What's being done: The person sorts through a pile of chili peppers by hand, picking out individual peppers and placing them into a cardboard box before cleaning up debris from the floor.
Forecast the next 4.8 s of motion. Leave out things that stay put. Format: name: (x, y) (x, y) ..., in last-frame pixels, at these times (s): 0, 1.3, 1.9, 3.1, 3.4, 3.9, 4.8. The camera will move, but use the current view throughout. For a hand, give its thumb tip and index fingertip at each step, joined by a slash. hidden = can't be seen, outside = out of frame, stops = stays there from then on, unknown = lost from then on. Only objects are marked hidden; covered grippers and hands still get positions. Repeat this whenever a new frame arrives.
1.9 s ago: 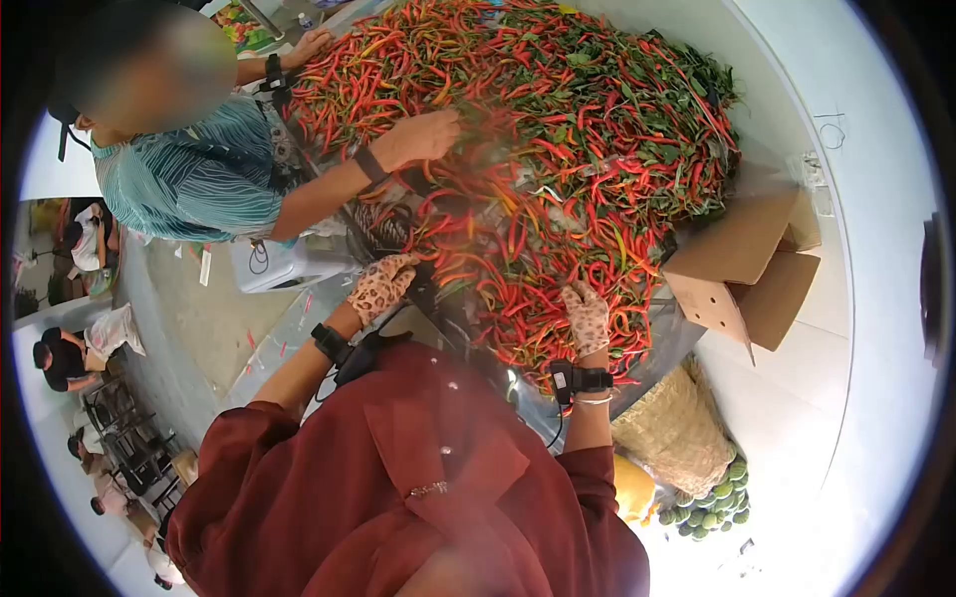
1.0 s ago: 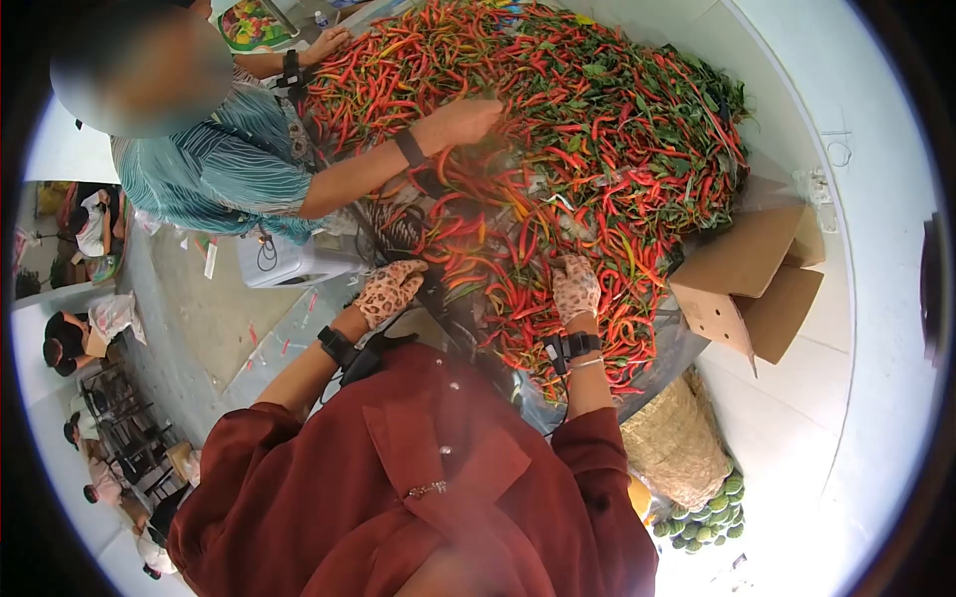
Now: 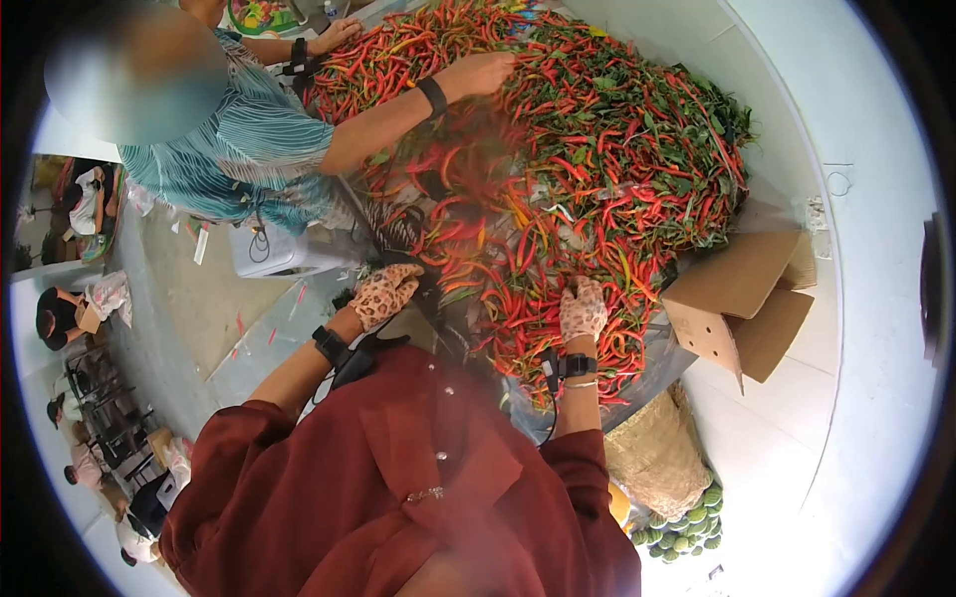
small bunch of green leaves: hidden hidden hidden (560, 265) (538, 268) (445, 293) hidden
left hand: (414, 285)/(419, 274) (413, 286)/(417, 273) (411, 287)/(415, 276) (405, 293)/(411, 283) (402, 295)/(408, 283) (454, 315)/(462, 295) (395, 276)/(404, 271)
right hand: (569, 290)/(579, 280) (584, 265)/(593, 259) (564, 272)/(577, 261) (559, 261)/(561, 253) (539, 263)/(536, 254) (458, 292)/(452, 283) (538, 316)/(534, 305)

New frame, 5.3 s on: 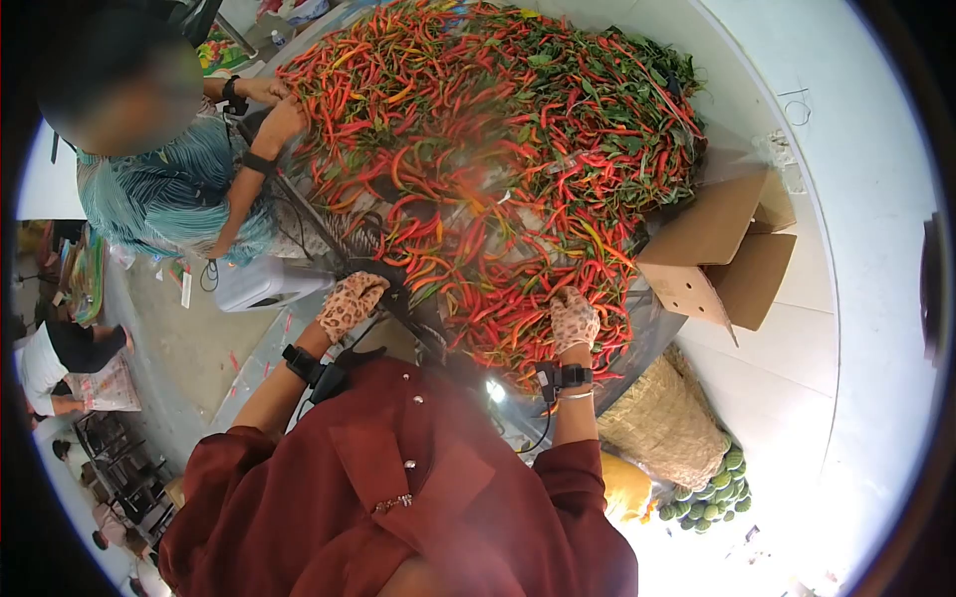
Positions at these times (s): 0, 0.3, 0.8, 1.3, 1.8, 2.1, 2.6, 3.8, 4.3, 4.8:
left hand: (378, 293)/(385, 288) (377, 296)/(385, 290) (382, 292)/(389, 286) (379, 294)/(387, 287) (374, 293)/(383, 288) (342, 297)/(352, 281) (371, 294)/(379, 284) (350, 289)/(358, 280) (360, 291)/(371, 279) (338, 283)/(346, 274)
right hand: (557, 300)/(564, 294) (581, 309)/(583, 304) (612, 319)/(616, 313) (622, 308)/(619, 304) (527, 283)/(525, 279) (443, 318)/(436, 310) (603, 348)/(612, 350) (476, 293)/(468, 278) (531, 281)/(537, 268) (394, 330)/(385, 312)

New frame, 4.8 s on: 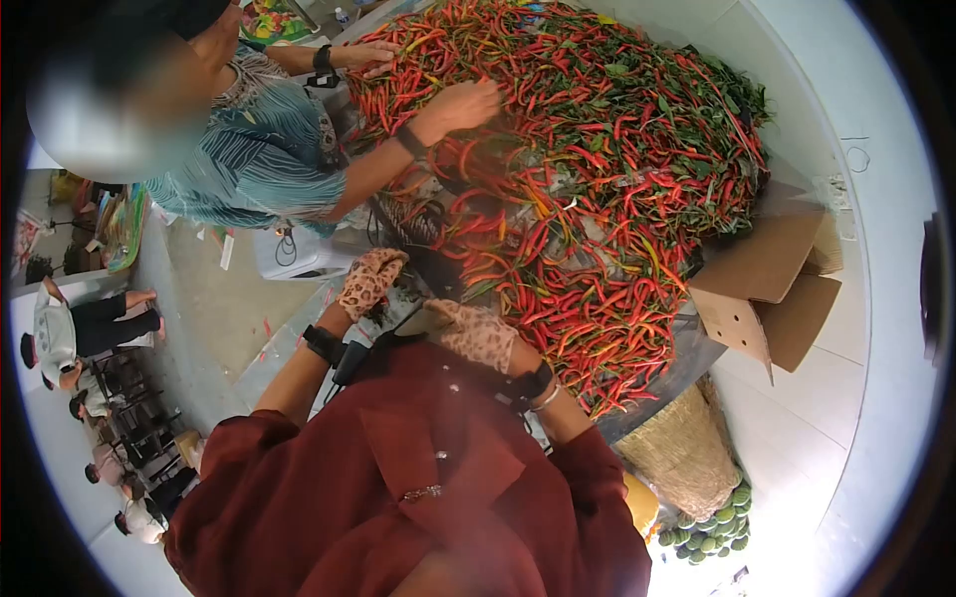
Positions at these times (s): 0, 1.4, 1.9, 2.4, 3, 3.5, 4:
handful of green leaves and stems: hidden hidden hidden hidden hidden (613, 301) (652, 305)
left hand: (393, 268)/(402, 260) (467, 286)/(476, 240) (467, 282)/(474, 238) (467, 281)/(477, 238) stops
right hand: (447, 324)/(440, 305) (636, 257)/(673, 241) (612, 302)/(626, 272) (682, 255)/(703, 248) (667, 297)/(664, 289) (606, 305)/(618, 294) (642, 302)/(647, 298)

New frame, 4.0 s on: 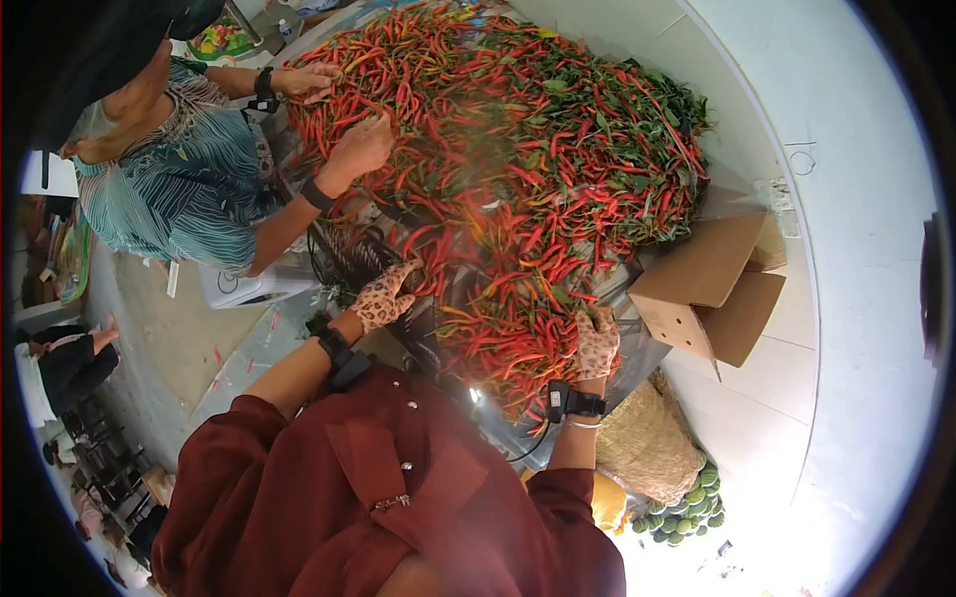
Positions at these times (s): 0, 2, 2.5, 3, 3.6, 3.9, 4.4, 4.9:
handful of green leaves and stems: (593, 316) (563, 288) (404, 322) (319, 326) (360, 314) (427, 337) (330, 311) (326, 304)
left hand: (413, 299)/(420, 262) (410, 305)/(416, 283) (407, 323)/(416, 325) (331, 336)/(318, 314) (367, 314)/(369, 300) (427, 305)/(453, 308) (339, 311)/(341, 304) (333, 310)/(327, 295)
right hand: (583, 314)/(588, 310) (554, 288)/(557, 280) (471, 306)/(469, 288) (569, 248)/(585, 247) (603, 294)/(595, 289) (445, 328)/(444, 316) (526, 301)/(529, 277) (565, 292)/(567, 274)

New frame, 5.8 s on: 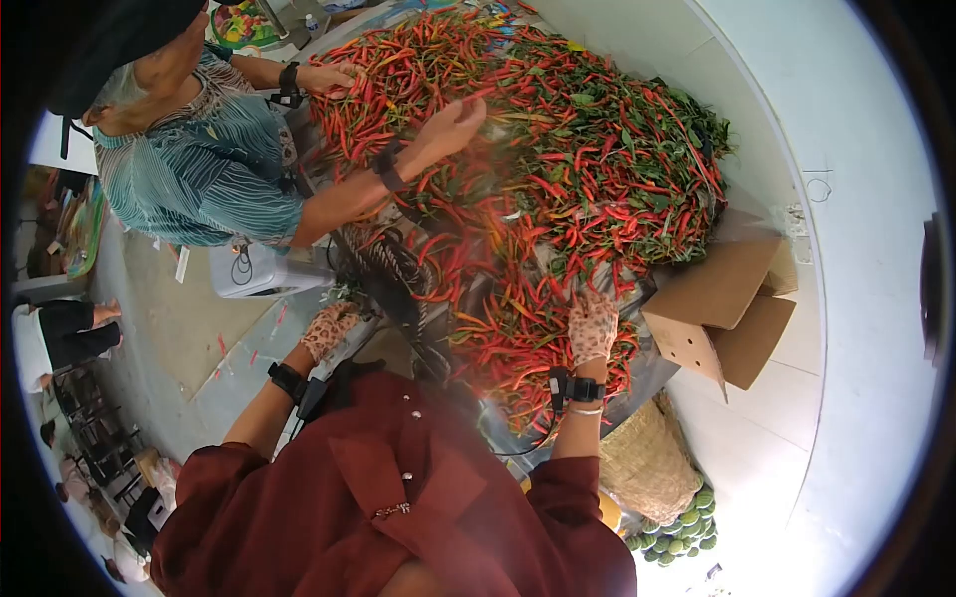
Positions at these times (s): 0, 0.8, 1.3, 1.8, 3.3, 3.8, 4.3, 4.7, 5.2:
left hand: (354, 318)/(353, 308) (355, 325)/(356, 316) (358, 327)/(359, 318) (357, 326)/(358, 317) (604, 429)/(613, 428) (406, 327)/(417, 321) (404, 331)/(407, 307) (540, 319)/(548, 311) (547, 322)/(554, 310)
right hand: (580, 304)/(583, 292) (564, 278)/(566, 259) (571, 266)/(583, 257) (549, 264)/(572, 254) (493, 368)/(507, 349) (552, 378)/(559, 363) (563, 371)/(564, 358) (560, 381)/(563, 370) (557, 385)/(560, 375)

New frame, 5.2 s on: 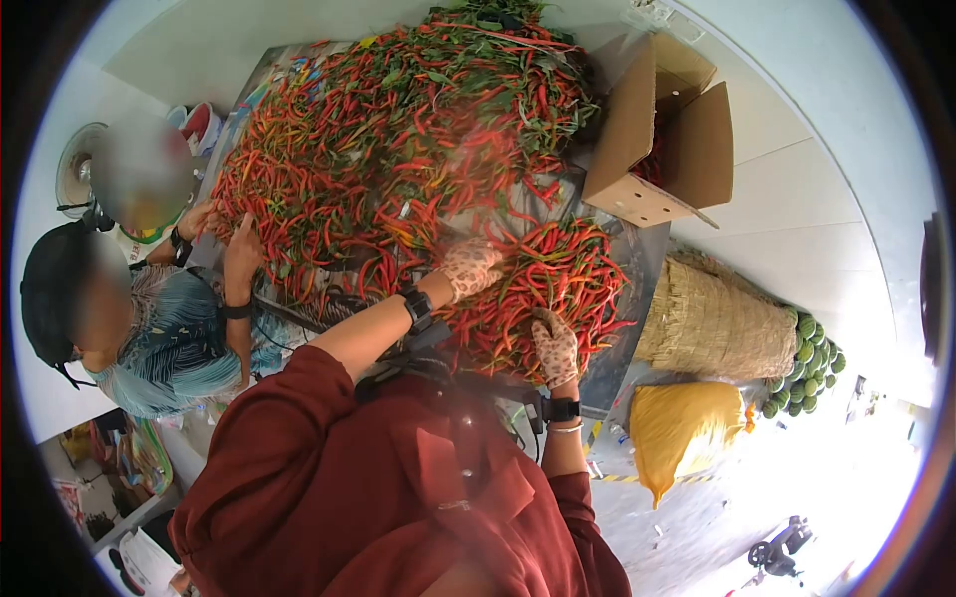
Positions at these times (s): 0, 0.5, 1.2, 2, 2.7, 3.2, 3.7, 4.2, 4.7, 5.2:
orange-red chili pepper: hidden hidden hidden hidden hidden hidden hidden (491, 201) (520, 225) hidden
left hand: (493, 274)/(496, 259) (507, 266)/(512, 257) (513, 252)/(526, 232) (498, 206)/(503, 187) (472, 212)/(480, 202) (495, 273)/(495, 256) (477, 238)/(475, 236) (485, 206)/(491, 191) (494, 233)/(494, 230) (439, 331)/(443, 319)
right hand: (538, 323)/(538, 312) (539, 323)/(538, 312) (541, 323)/(538, 313) (542, 324)/(540, 314) (543, 323)/(539, 314) (546, 324)/(541, 314) (546, 324)/(542, 315) (545, 325)/(542, 315) (543, 320)/(541, 310) (538, 290)/(534, 285)

